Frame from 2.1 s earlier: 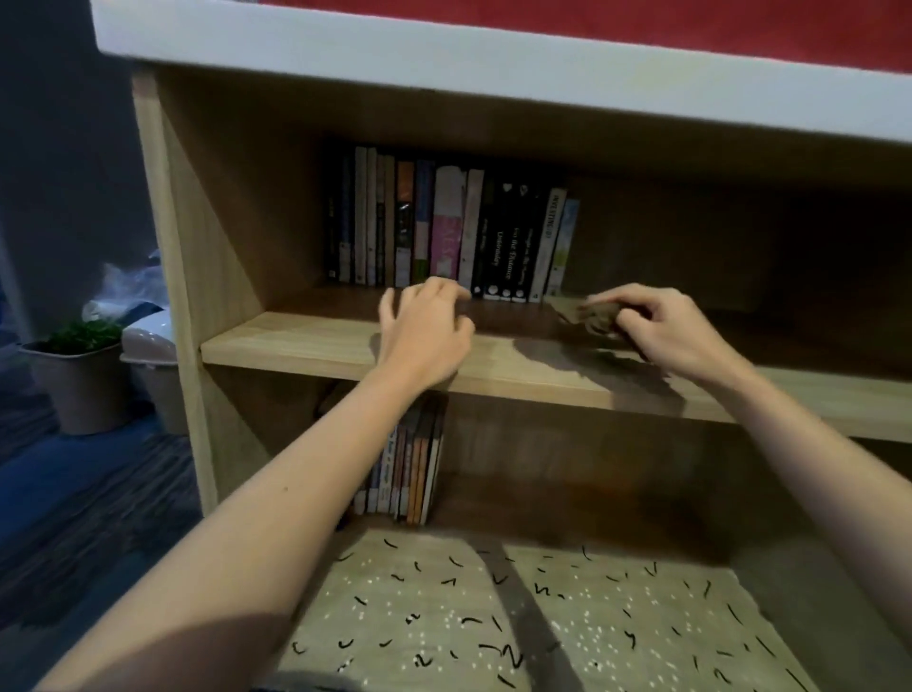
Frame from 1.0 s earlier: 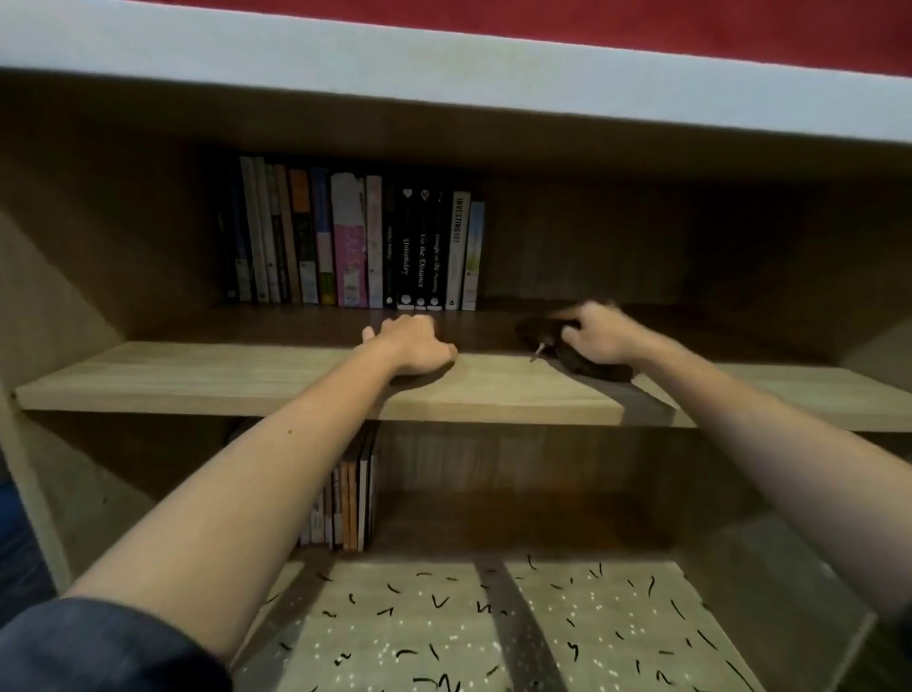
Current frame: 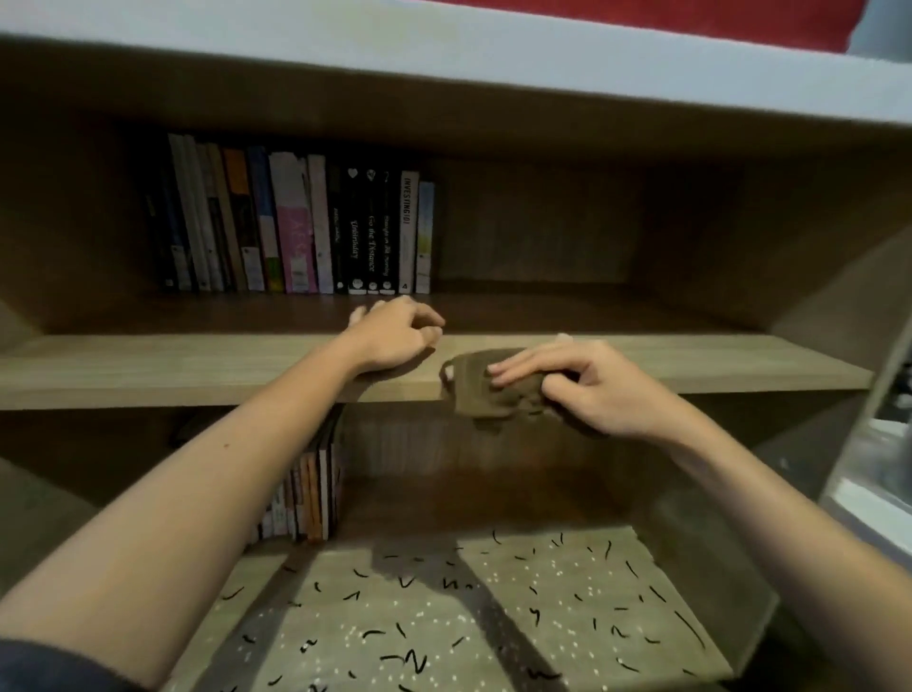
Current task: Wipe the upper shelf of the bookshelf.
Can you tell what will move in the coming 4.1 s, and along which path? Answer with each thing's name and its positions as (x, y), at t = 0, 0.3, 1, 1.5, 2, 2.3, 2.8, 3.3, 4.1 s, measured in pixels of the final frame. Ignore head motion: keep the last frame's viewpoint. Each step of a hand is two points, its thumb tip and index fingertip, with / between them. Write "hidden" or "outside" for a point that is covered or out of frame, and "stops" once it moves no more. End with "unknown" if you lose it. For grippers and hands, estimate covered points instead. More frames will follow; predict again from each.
olive-brown cleaning cloth: (506, 385) (675, 349) (600, 355) (708, 326) (578, 303) (616, 303) (598, 300) (526, 310) (627, 379)
left hand: (442, 324)/(448, 320) (516, 335)/(517, 322) (520, 343)/(518, 345) (480, 319)/(444, 312) (482, 308)/(456, 299) (505, 307)/(489, 300) (486, 309)/(451, 302) (488, 305)/(461, 299) (558, 359)/(550, 360)
right hand: (532, 373)/(489, 379) (667, 334)/(651, 336) (636, 326)/(599, 333) (698, 318)/(705, 322) (574, 303)/(571, 303) (615, 297)/(613, 298) (596, 291)/(579, 289) (534, 308)/(502, 306) (653, 375)/(607, 365)

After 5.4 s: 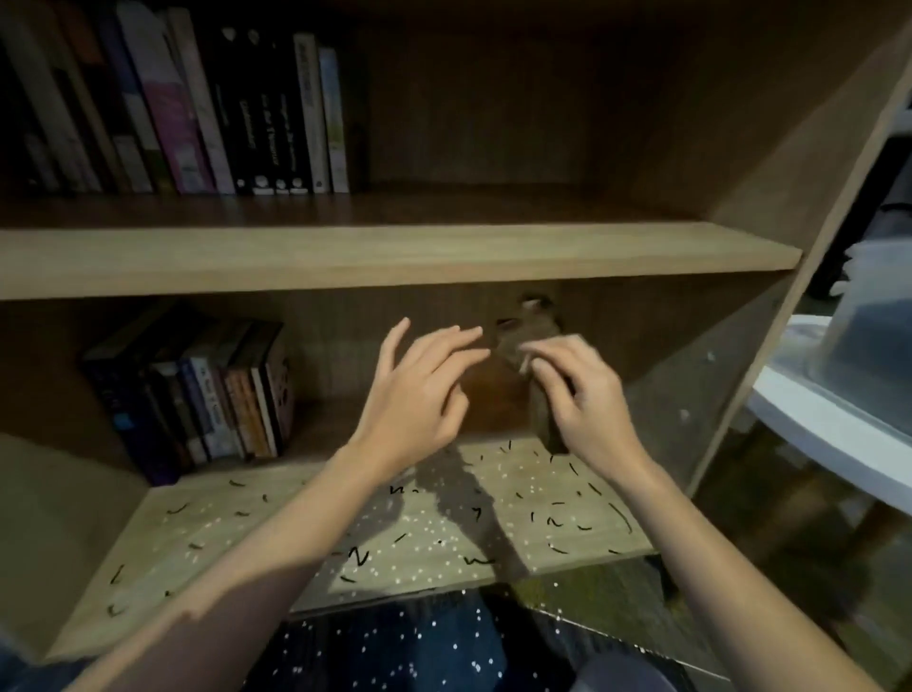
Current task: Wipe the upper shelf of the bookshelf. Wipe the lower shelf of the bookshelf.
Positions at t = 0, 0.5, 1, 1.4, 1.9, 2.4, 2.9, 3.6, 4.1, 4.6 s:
olive-brown cleaning cloth: (534, 357) (475, 527) (505, 603) (554, 571) (598, 497) (559, 506) (551, 534) (587, 520) (585, 484) (559, 460)
left hand: (459, 386)/(481, 355) (434, 500)/(439, 494) (496, 595)/(498, 590) (550, 555)/(541, 537) (527, 559)/(530, 545) (513, 562)/(505, 529) (503, 588)/(499, 554) (533, 581)/(533, 540) (529, 531)/(527, 498) (510, 510)/(501, 485)
right hand: (539, 355)/(522, 343) (469, 495)/(458, 486) (531, 601)/(509, 564) (543, 590)/(547, 535) (616, 514)/(593, 481) (585, 522)/(560, 497) (577, 552)/(547, 522) (615, 545)/(592, 515) (608, 493)/(589, 471) (586, 470)/(566, 451)

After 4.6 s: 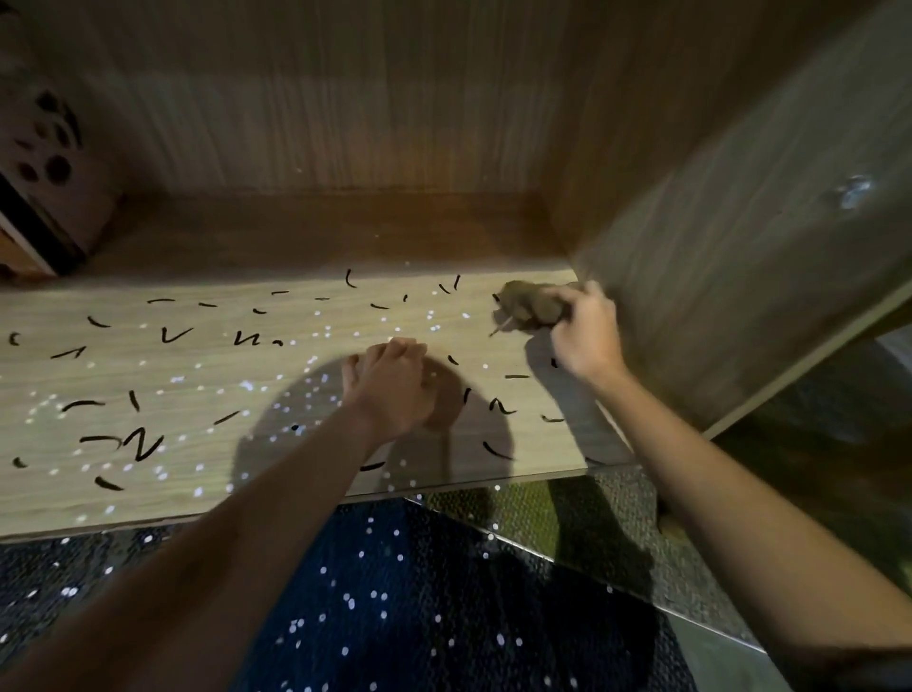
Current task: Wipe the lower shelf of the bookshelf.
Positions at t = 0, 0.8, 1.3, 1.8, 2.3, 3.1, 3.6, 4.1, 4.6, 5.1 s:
olive-brown cleaning cloth: (530, 304) (427, 376) (412, 429) (443, 457) (427, 501) (513, 487) (380, 414) (412, 431) (342, 504) (318, 583)
left hand: (431, 379)/(425, 338) (394, 376)/(388, 333) (353, 500)/(340, 439) (343, 533)/(338, 472) (377, 525)/(375, 455) (427, 450)/(431, 400) (335, 421)/(335, 400) (428, 456)/(400, 401) (295, 528)/(346, 483) (265, 562)/(340, 528)
right hand: (573, 322)/(544, 291) (469, 374)/(426, 368) (454, 444)/(407, 425) (488, 483)/(444, 443) (481, 524)/(427, 493) (554, 536)/(513, 484) (397, 468)/(392, 398) (483, 458)/(450, 417) (416, 493)/(390, 445) (423, 500)/(388, 443)

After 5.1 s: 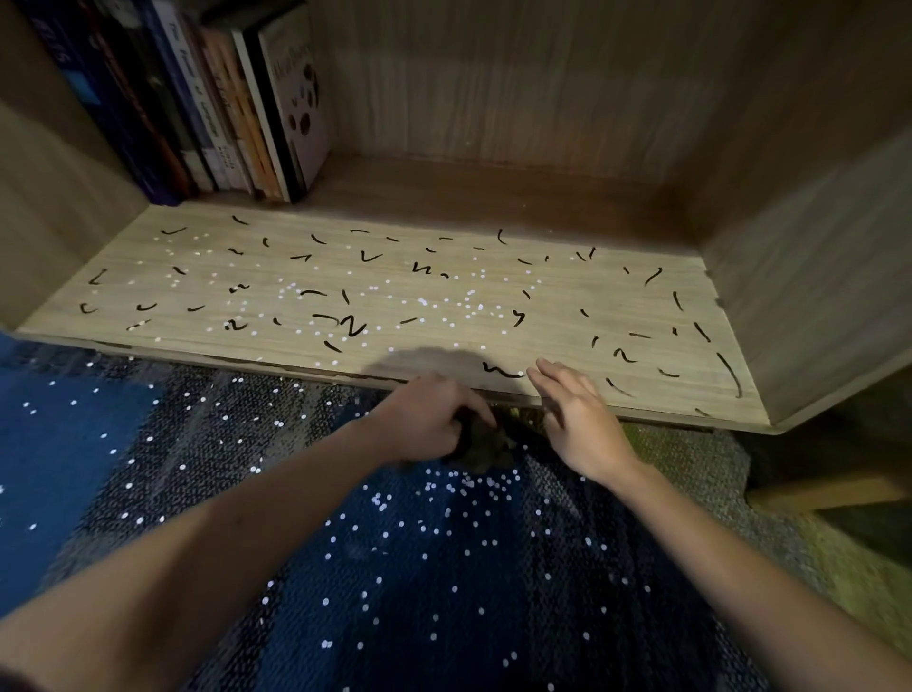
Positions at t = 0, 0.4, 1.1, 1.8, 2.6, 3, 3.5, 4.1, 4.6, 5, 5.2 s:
olive-brown cleaning cloth: (477, 439) (490, 410) (497, 339) (551, 387) (534, 388) (528, 358) (524, 350) (588, 256) (536, 258) (486, 306) (506, 285)
left hand: (446, 414)/(496, 407) (462, 403)/(511, 401) (477, 348)/(523, 328) (521, 390)/(554, 383) (463, 392)/(469, 353) (463, 381)/(471, 354) (475, 326)/(481, 319) (514, 287)/(473, 246) (473, 259)/(474, 248) (464, 309)/(469, 273) (424, 347)/(432, 303)
right hand: (551, 411)/(530, 362) (566, 399)/(546, 356) (564, 394)/(554, 365) (598, 386)/(575, 362) (542, 387)/(512, 358) (543, 372)/(520, 334) (543, 361)/(518, 334) (585, 237)/(590, 214) (549, 246)/(523, 236) (505, 311)/(476, 288) (524, 291)/(503, 264)

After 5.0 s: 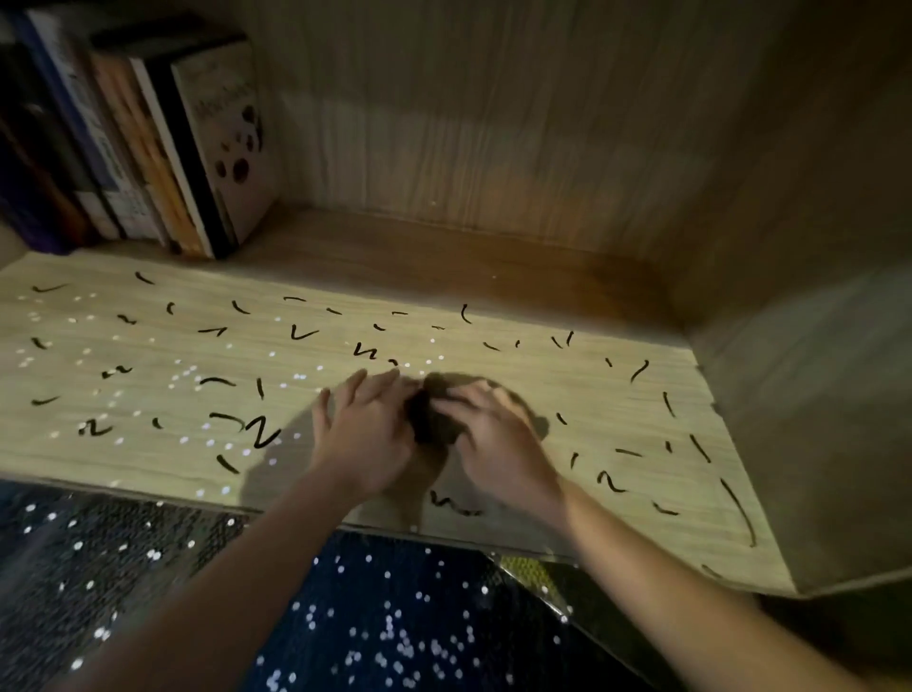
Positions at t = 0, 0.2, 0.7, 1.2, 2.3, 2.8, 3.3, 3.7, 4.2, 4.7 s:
olive-brown cleaning cloth: (439, 411) (466, 382) (469, 452) (458, 475) (375, 456) (414, 341) (383, 366) (407, 421) (339, 535) (316, 500)
left hand: (411, 413)/(420, 364) (352, 472)/(369, 409) (326, 490)/(348, 454) (302, 534)/(341, 472) (308, 466)/(339, 440) (346, 394)/(342, 361) (308, 393)/(334, 352) (236, 506)/(250, 431) (233, 577)/(260, 480) (227, 572)/(266, 473)
right hand: (463, 419)/(428, 386) (488, 392)/(464, 355) (495, 474)/(471, 419) (488, 517)/(479, 443) (408, 479)/(380, 422) (426, 354)/(410, 325) (396, 380)/(376, 346) (421, 445)/(406, 394) (356, 588)/(324, 518) (353, 548)/(327, 478)

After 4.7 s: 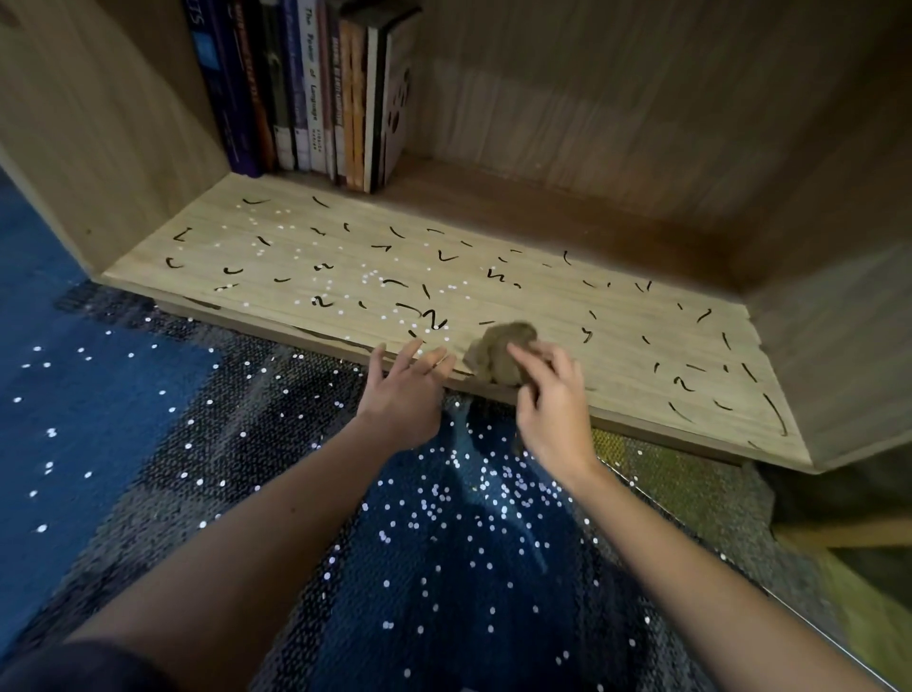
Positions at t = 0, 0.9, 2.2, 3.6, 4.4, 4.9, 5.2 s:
olive-brown cleaning cloth: (502, 354) (509, 255) (439, 357) (475, 339) (481, 237) (411, 322) (402, 292)
left hand: (430, 399)/(452, 341) (409, 341)/(386, 300) (380, 360)/(400, 325) (409, 354)/(413, 322) (409, 329)/(381, 274) (367, 358)/(338, 276) (342, 363)/(341, 280)
right hand: (525, 387)/(510, 340) (531, 261)/(518, 234) (466, 385)/(424, 341) (507, 357)/(473, 316) (496, 240)/(483, 225) (435, 323)/(403, 322) (421, 310)/(400, 280)

